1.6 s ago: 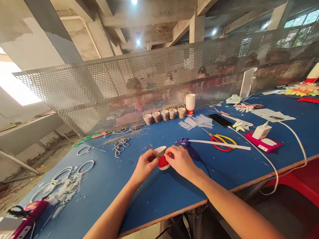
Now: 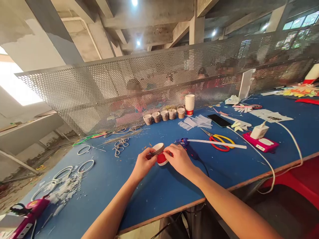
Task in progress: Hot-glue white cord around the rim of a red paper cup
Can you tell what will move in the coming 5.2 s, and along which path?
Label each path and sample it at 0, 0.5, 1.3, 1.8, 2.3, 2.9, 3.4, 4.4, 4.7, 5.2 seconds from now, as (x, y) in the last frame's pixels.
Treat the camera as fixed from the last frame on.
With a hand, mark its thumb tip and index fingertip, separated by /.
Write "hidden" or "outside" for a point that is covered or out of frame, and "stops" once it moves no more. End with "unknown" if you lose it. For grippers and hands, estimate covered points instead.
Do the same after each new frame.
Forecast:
blue hot glue gun: (185, 145) (185, 145) (183, 144) (178, 152) (176, 160) (178, 161) (180, 159) (183, 155) (183, 154) (184, 152)
whitish cord: (159, 151) (159, 151) (157, 166) (157, 167) (159, 168) (159, 168) (159, 170) (159, 171) stops
right hand: (166, 152)/(164, 155) (164, 155)/(164, 158) (181, 148)/(184, 150) (174, 154)/(179, 160) (173, 163)/(179, 167) (175, 163)/(180, 168) (176, 162)/(182, 166) (178, 158)/(186, 166) (177, 155)/(187, 164) (178, 155)/(191, 165)

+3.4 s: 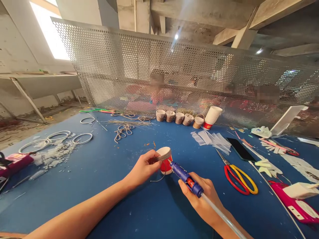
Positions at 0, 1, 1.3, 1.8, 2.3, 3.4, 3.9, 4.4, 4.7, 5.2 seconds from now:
red paper cup: (165, 161) (166, 164) (166, 165) (165, 165) (163, 160) (161, 154) (169, 173) (171, 177) stops
blue hot glue gun: (187, 179) (194, 178) (195, 176) (197, 174) (191, 158) stops
whitish cord: (158, 180) (157, 182) (157, 183) (156, 183) (157, 179) (168, 182) (171, 167) stops
left hand: (163, 163)/(162, 165) (161, 164)/(159, 166) (159, 164)/(157, 165) (158, 164)/(156, 164) (159, 157)/(155, 159) (159, 160)/(161, 162) (167, 168)/(168, 171) (167, 173)/(169, 174) (168, 173)/(166, 176) (167, 173)/(164, 176)
right hand: (181, 180)/(186, 188) (187, 178)/(192, 191) (188, 175)/(194, 190) (188, 175)/(199, 194) (186, 158)/(186, 161) (166, 170)/(167, 168) (174, 170)/(171, 169) (176, 170)/(177, 175) stops

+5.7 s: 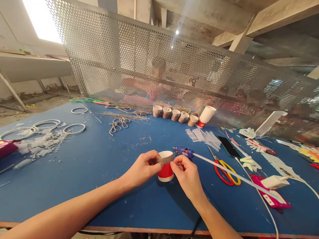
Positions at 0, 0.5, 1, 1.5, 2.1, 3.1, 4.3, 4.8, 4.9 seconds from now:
red paper cup: (165, 167) (166, 166) (164, 166) (165, 161) (165, 163) (163, 163) (161, 151) (164, 156) (165, 156)
whitish cord: (168, 160) (169, 159) (168, 158) (167, 156) (166, 156) (165, 154) (158, 145) (164, 151) (165, 152)
left hand: (162, 165)/(158, 168) (162, 165)/(158, 167) (162, 163)/(155, 165) (161, 161)/(165, 160) (163, 159)/(158, 166) (158, 158)/(157, 162) (158, 153)/(157, 155) (156, 162)/(163, 158) (158, 162)/(164, 159)
right hand: (171, 163)/(175, 169) (172, 161)/(175, 167) (171, 159)/(173, 163) (171, 159)/(172, 163) (171, 161)/(170, 165) (169, 162)/(169, 167) (186, 167)/(193, 176) (173, 158)/(169, 161) (171, 161)/(169, 166)

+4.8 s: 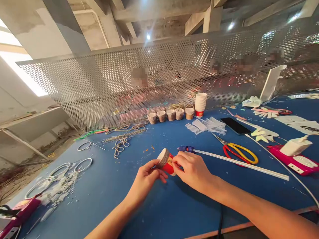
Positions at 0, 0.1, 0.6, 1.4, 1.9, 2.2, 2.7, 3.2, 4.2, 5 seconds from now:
red paper cup: (167, 163) (167, 163) (167, 160) (162, 158) (165, 160) stops
blue hot glue gun: (188, 150) (188, 150) (188, 150) (209, 135) (195, 156) (189, 170) (184, 175) stops
whitish cord: (166, 158) (166, 159) (182, 174) (175, 154) (161, 155) (163, 156) stops
left hand: (160, 173)/(167, 165) (163, 172)/(168, 166) (163, 166)/(164, 167) (160, 161)/(159, 162) (163, 163)/(162, 163) (165, 165)/(164, 168) (166, 166)/(165, 169) (166, 167)/(165, 169) stops
right hand: (176, 162)/(174, 166) (176, 166)/(175, 172) (193, 177)/(204, 189) (199, 135)/(196, 142) (188, 162)/(189, 168) (184, 174)/(188, 181) (181, 179)/(181, 183) (180, 181)/(180, 183) (181, 181)/(182, 183) (182, 182)/(185, 185)

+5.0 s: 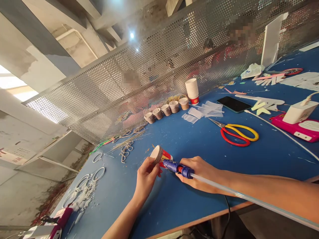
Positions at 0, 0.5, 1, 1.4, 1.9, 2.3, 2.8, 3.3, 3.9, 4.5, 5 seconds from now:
red paper cup: (162, 157) (161, 157) (161, 158) (163, 157) (163, 157) (163, 159) (164, 162) (164, 162) (161, 160) (161, 160) (163, 165)
blue hot glue gun: (179, 169) (180, 167) (180, 165) (179, 169) (178, 170) (182, 160) (181, 160) (180, 165) (188, 141) (190, 144) (190, 144)
right hand: (179, 174)/(182, 176) (180, 172)/(183, 174) (178, 169)/(183, 173) (178, 173)/(182, 176) (178, 174)/(182, 177) (179, 164)/(186, 171) (179, 165)/(188, 171) (178, 169)/(185, 176) (184, 144)/(186, 145) (197, 173)/(200, 178) (170, 166)/(171, 170)

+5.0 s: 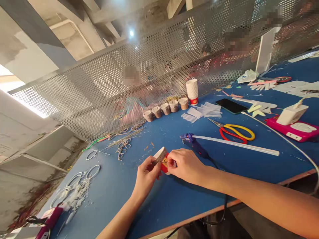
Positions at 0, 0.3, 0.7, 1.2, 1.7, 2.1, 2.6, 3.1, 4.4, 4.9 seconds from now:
red paper cup: (163, 161) (165, 162) (167, 164) (168, 165) (168, 167) (167, 168) (168, 170) (168, 167) (162, 159) (157, 153)
whitish cord: (162, 157) (164, 158) (165, 159) (166, 159) (166, 160) (166, 161) (166, 163) (165, 160) (168, 158) (153, 149)
left hand: (161, 163)/(160, 168) (162, 165)/(160, 170) (162, 166)/(161, 171) (162, 166)/(160, 172) (163, 165)/(159, 173) (161, 166)/(158, 174) (164, 167)/(161, 176) (162, 165)/(166, 158) (157, 160)/(155, 160) (153, 159)/(153, 154)
right hand: (170, 163)/(172, 167) (171, 161)/(170, 165) (171, 161)/(174, 164) (170, 161)/(174, 163) (170, 163)/(173, 166) (170, 163)/(171, 165) (171, 165)/(167, 162) (168, 163)/(166, 158) (173, 156)/(174, 161) (205, 151)/(212, 157)

